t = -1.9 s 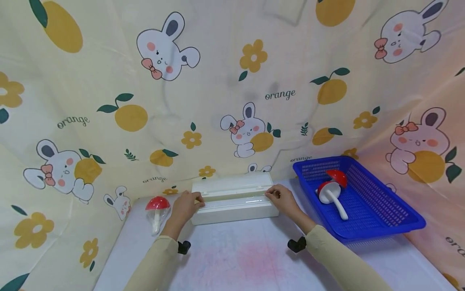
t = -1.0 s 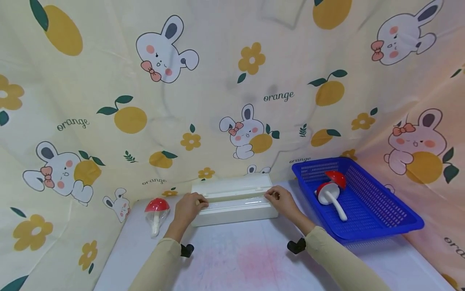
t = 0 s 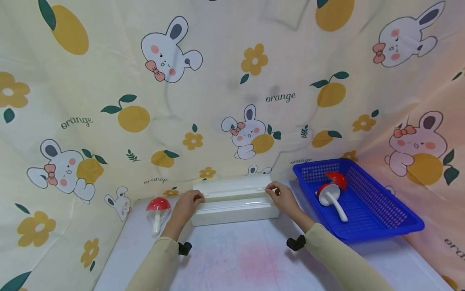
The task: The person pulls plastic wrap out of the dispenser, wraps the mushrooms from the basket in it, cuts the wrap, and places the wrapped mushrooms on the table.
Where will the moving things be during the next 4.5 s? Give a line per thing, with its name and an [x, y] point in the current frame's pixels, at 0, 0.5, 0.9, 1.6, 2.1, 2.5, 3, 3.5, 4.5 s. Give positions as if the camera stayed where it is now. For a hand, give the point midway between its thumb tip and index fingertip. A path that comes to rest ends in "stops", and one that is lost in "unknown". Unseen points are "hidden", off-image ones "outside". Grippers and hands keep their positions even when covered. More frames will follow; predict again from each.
clear plastic wrap: [235, 202] [235, 199] [235, 195] [234, 190] [234, 184] [234, 181] [234, 179] [234, 180] [235, 200]
left hand: [209, 200] [208, 191] [207, 184] [205, 172] [203, 164] [202, 159] [199, 154] [198, 158] [196, 197]
right hand: [270, 190] [271, 183] [272, 176] [273, 165] [274, 157] [275, 151] [275, 146] [277, 149] [285, 190]

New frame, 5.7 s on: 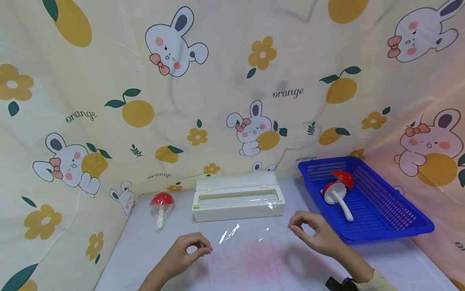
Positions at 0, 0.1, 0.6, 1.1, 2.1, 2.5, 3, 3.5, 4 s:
clear plastic wrap: [245, 224] [245, 225] [241, 235] [242, 241] [243, 246] stops
left hand: [215, 250] [215, 254] [209, 266] [210, 276] [213, 265] stops
right hand: [294, 227] [294, 230] [291, 257] [290, 270] [288, 272] [287, 264] [296, 236] [316, 202] [329, 189]

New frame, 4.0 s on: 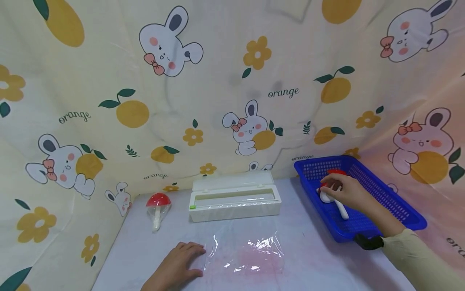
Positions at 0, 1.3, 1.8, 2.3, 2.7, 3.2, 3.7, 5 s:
red-capped toy mushroom: [331, 196] [332, 195] [331, 195] [330, 185] [329, 177] [309, 168] [280, 181] [234, 235]
right hand: [324, 188] [338, 196] [339, 197] unknown

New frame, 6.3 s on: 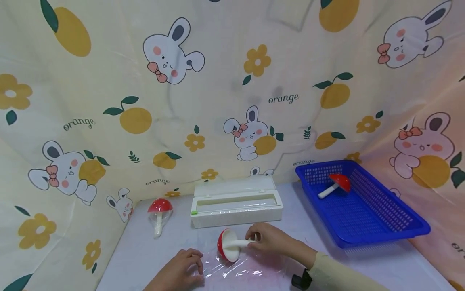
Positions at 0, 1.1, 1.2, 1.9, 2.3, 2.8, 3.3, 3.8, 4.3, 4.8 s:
clear plastic wrap: [243, 255] [244, 255] [244, 255] [247, 254] [249, 254] [250, 252] [248, 245] [246, 239] stops
left hand: [208, 275] [213, 256] [214, 252] [228, 236] stops
right hand: [251, 244] [260, 246] [260, 246] [262, 247] [275, 260] [282, 274] [274, 248] [266, 232] [260, 235] [259, 244]

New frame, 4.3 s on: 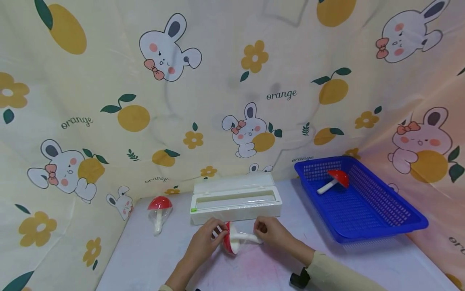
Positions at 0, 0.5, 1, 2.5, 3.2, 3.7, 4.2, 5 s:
red-capped toy mushroom: [236, 238] [235, 235] [234, 232] [233, 215] [234, 207] [232, 199] [229, 189] [229, 176]
clear plastic wrap: [243, 234] [243, 233] [241, 230] [241, 211] [240, 205] [240, 199] [238, 192] [238, 184]
left hand: [231, 231] [228, 230] [228, 231] [230, 215] [232, 210] [231, 201] [227, 191] [228, 177]
right hand: [259, 232] [258, 240] [257, 237] [256, 215] [256, 208] [256, 199] [254, 189] [254, 175]

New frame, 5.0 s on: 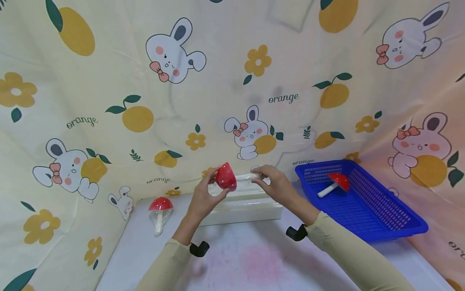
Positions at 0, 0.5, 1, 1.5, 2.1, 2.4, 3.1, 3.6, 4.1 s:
red-capped toy mushroom: [231, 178] [231, 171] [230, 169] [232, 184] [234, 208] [235, 218] [236, 229] stops
clear plastic wrap: [240, 185] [239, 181] [239, 180] [241, 190] [242, 207] [243, 213] [242, 222] stops
left hand: [229, 179] [228, 173] [228, 172] [229, 187] [231, 209] [233, 217] [234, 227] [234, 229] [233, 225]
right hand: [256, 177] [256, 171] [257, 169] [260, 183] [262, 210] [262, 219] [261, 230] stops

